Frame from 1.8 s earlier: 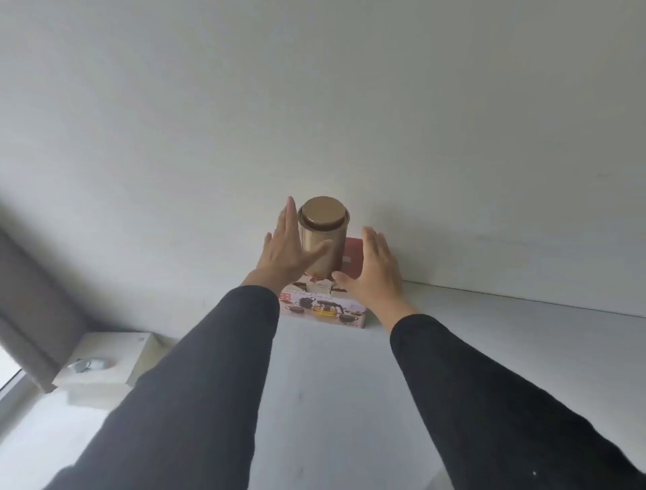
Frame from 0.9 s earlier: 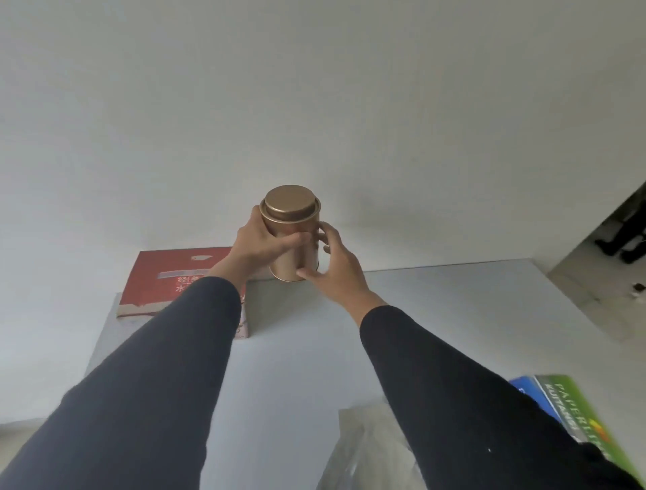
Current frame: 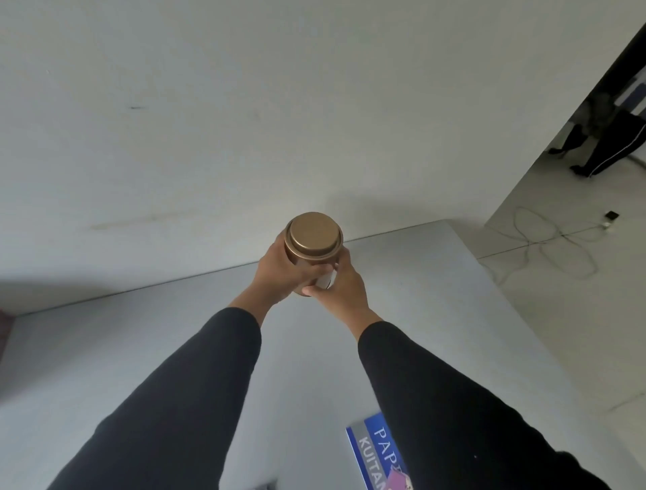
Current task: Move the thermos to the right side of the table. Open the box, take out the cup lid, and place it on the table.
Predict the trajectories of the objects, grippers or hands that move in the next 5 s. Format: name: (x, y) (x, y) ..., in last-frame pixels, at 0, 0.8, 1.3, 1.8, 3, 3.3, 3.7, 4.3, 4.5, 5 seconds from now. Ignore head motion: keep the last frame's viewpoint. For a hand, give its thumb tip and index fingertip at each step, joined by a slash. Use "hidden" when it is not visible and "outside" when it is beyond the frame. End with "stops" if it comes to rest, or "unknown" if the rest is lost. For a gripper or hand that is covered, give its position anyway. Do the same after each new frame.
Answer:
bronze cylindrical thermos: (313, 251) (330, 238) (327, 249) stops
red cardboard box: (5, 331) (5, 331) (5, 331) (5, 331) outside outside outside outside outside outside
left hand: (333, 269)/(308, 227) (335, 261)/(310, 231) (292, 262)/(255, 241) outside outside outside outside outside outside outside
right hand: (305, 288)/(329, 248) (320, 269)/(345, 239) (310, 281)/(335, 262) (6, 368)/(91, 318) outside outside outside outside outside outside

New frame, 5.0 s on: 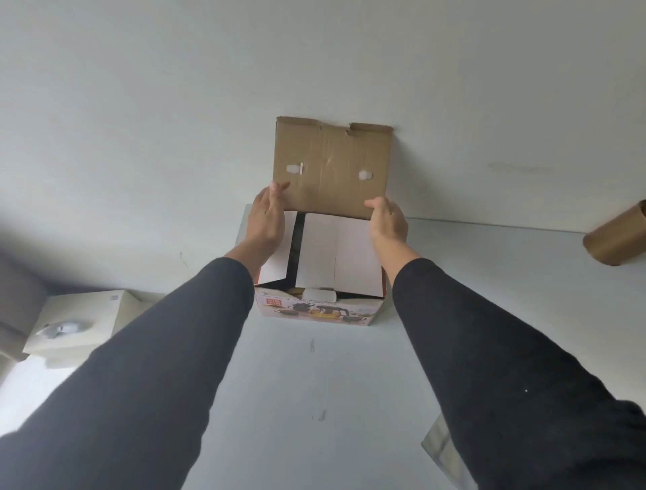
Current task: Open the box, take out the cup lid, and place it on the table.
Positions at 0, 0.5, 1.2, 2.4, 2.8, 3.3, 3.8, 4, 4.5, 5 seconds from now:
round wooden cup lids: hidden hidden (353, 267) (348, 250) (347, 247) (347, 247) (349, 245) (357, 230) (476, 229) (577, 255)
round wooden cup lids: hidden hidden hidden hidden (313, 290) (310, 293) (313, 285) (315, 279) (377, 210) (490, 240)
left hand: (272, 182)/(288, 182) (308, 240)/(282, 210) (240, 286)/(246, 271) (301, 284)/(319, 272) (309, 287)/(322, 267) (304, 287)/(324, 290) (295, 284)/(309, 274) (311, 275)/(305, 261) (357, 205)/(341, 190) (476, 241)/(468, 231)
right hand: (374, 203)/(367, 207) (309, 258)/(312, 251) (390, 289)/(401, 268) (334, 278)/(363, 232) (333, 272)/(364, 229) (332, 272)/(364, 229) (333, 268)/(364, 228) (339, 254)/(376, 207) (444, 255)/(508, 198) (550, 273)/(601, 232)

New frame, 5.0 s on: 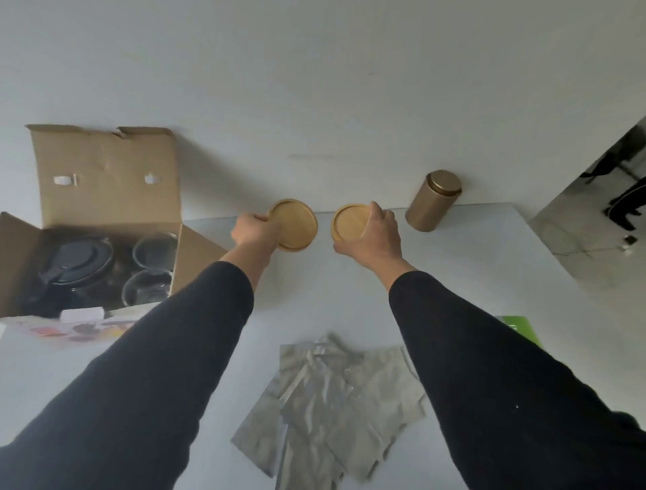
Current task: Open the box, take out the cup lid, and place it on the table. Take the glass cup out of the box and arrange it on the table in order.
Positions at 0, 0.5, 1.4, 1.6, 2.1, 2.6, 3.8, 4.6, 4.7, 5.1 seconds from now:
round wooden cup lids: (352, 224) (366, 228) stops
round wooden cup lids: (293, 224) (317, 231) (323, 224) stops
glass cup with black handle: (147, 288) (147, 288) (147, 288) (147, 288) (147, 288) (147, 288) (151, 276) (278, 256) (310, 258) (373, 264)
left hand: (272, 227)/(269, 218) (304, 232)/(298, 229) (336, 235)/(311, 223) (335, 237)/(310, 223) (313, 223)/(284, 208) (141, 254)/(107, 239) (117, 302)/(75, 266) (225, 283)/(207, 248) (261, 290)/(242, 258) (316, 295)/(279, 282)
right hand: (334, 245)/(373, 202) (353, 240)/(377, 210) (351, 234)/(370, 206) (351, 234)/(370, 205) (345, 217)/(365, 187) (194, 256)/(219, 212) (120, 303)/(172, 255) (249, 274)/(287, 244) (283, 274)/(320, 249) (357, 275)/(384, 259)

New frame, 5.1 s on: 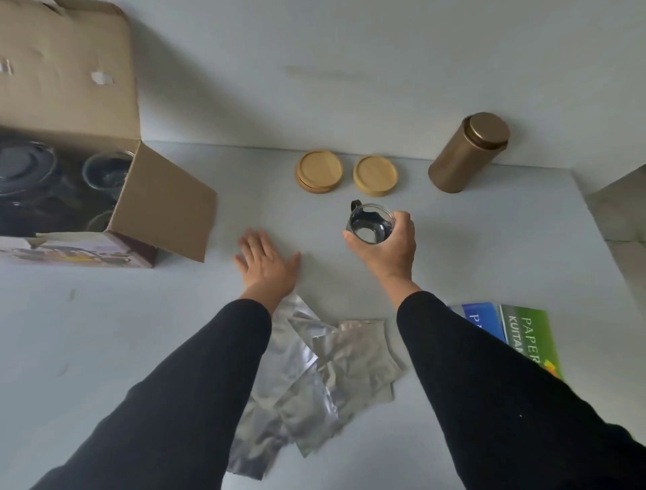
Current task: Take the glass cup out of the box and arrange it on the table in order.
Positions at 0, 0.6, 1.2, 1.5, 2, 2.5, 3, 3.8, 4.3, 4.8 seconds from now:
glass cup with black handle: (370, 223) (373, 210) (373, 205) (377, 211) stops
glass cup with black handle: (107, 172) (107, 172) (107, 172) (107, 172) (107, 172) (106, 170) (127, 156) (318, 211) (316, 209) (322, 213)
left hand: (296, 250)/(258, 229) (306, 246)/(262, 223) (275, 249)/(255, 234) (191, 272)/(180, 262) (183, 278)/(108, 268) (175, 277)/(108, 273) (182, 281)/(104, 269) (209, 281)/(132, 273) (193, 285)/(130, 274) outside
right hand: (345, 234)/(383, 220) (353, 218)/(386, 203) (346, 203)/(383, 179) (217, 188)/(248, 169) (86, 190)/(115, 150) (84, 191)/(128, 143) (88, 184)/(145, 144) (292, 222)/(331, 206) (284, 215)/(328, 187) (43, 184)/(65, 164)

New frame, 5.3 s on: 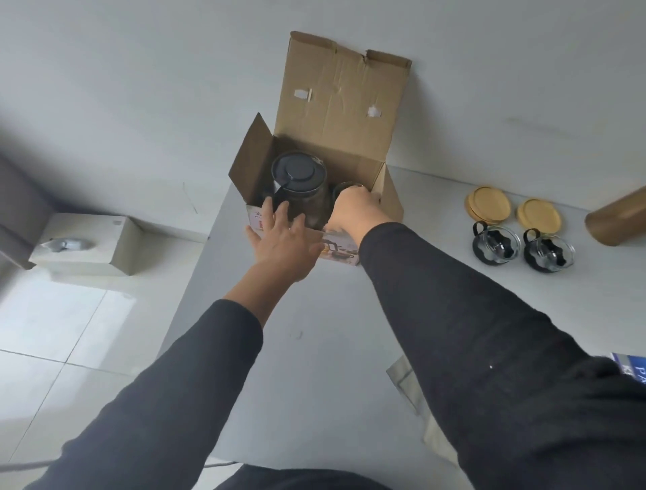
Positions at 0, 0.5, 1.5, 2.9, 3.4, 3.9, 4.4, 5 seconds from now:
glass cup with black handle: hidden hidden (474, 208) (555, 293) (558, 298) stops
glass cup with black handle: (343, 192) (343, 192) (343, 192) (343, 192) (343, 192) (343, 192) (344, 184) (344, 173)
left hand: (321, 237)/(301, 210) (314, 241)/(302, 209) (421, 234)/(419, 205) (483, 305)/(461, 268) (439, 224)/(435, 200) (321, 213)/(286, 165) stops
right hand: (327, 222)/(342, 206) (337, 222)/(347, 210) (449, 213)/(494, 185) (547, 289)/(590, 276) (495, 227)/(511, 216) (348, 201)/(355, 175) (343, 200)/(357, 179) (333, 188)/(360, 153)

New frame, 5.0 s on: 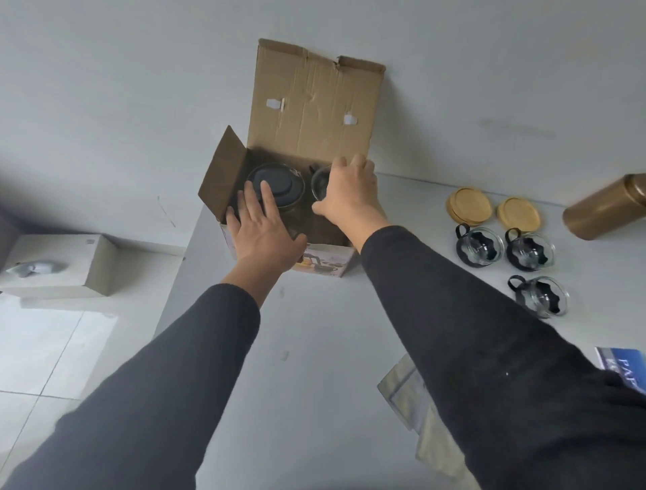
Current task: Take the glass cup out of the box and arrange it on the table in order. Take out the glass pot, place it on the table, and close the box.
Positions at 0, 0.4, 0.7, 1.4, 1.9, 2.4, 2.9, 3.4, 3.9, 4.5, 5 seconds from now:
glass cup with black handle: (324, 184) (431, 220) (484, 281) (489, 291) (484, 288) (496, 292) (496, 292) (496, 292) (496, 292) (496, 292) hidden
glass pot with black lid: (278, 190) (278, 190) (278, 190) (278, 190) (278, 190) (278, 190) (278, 190) (276, 188) (273, 188) (290, 174) (327, 121)
left hand: (301, 228)/(261, 178) (380, 230)/(367, 195) (417, 299)/(402, 267) (408, 311)/(395, 276) (410, 312)/(395, 275) (359, 302)/(335, 293) (242, 221)/(203, 216) (204, 205)/(215, 227) (206, 202)/(215, 228) (208, 204)/(217, 229) (221, 206)/(186, 174)
right hand: (313, 200)/(339, 163) (404, 233)/(452, 191) (462, 289)/(513, 258) (478, 304)/(507, 271) (477, 301)/(504, 266) (466, 270)/(484, 242) (314, 212)/(314, 204) (244, 209)/(264, 212) (237, 200)/(236, 206) (238, 184)/(252, 188) (316, 142)/(324, 146)

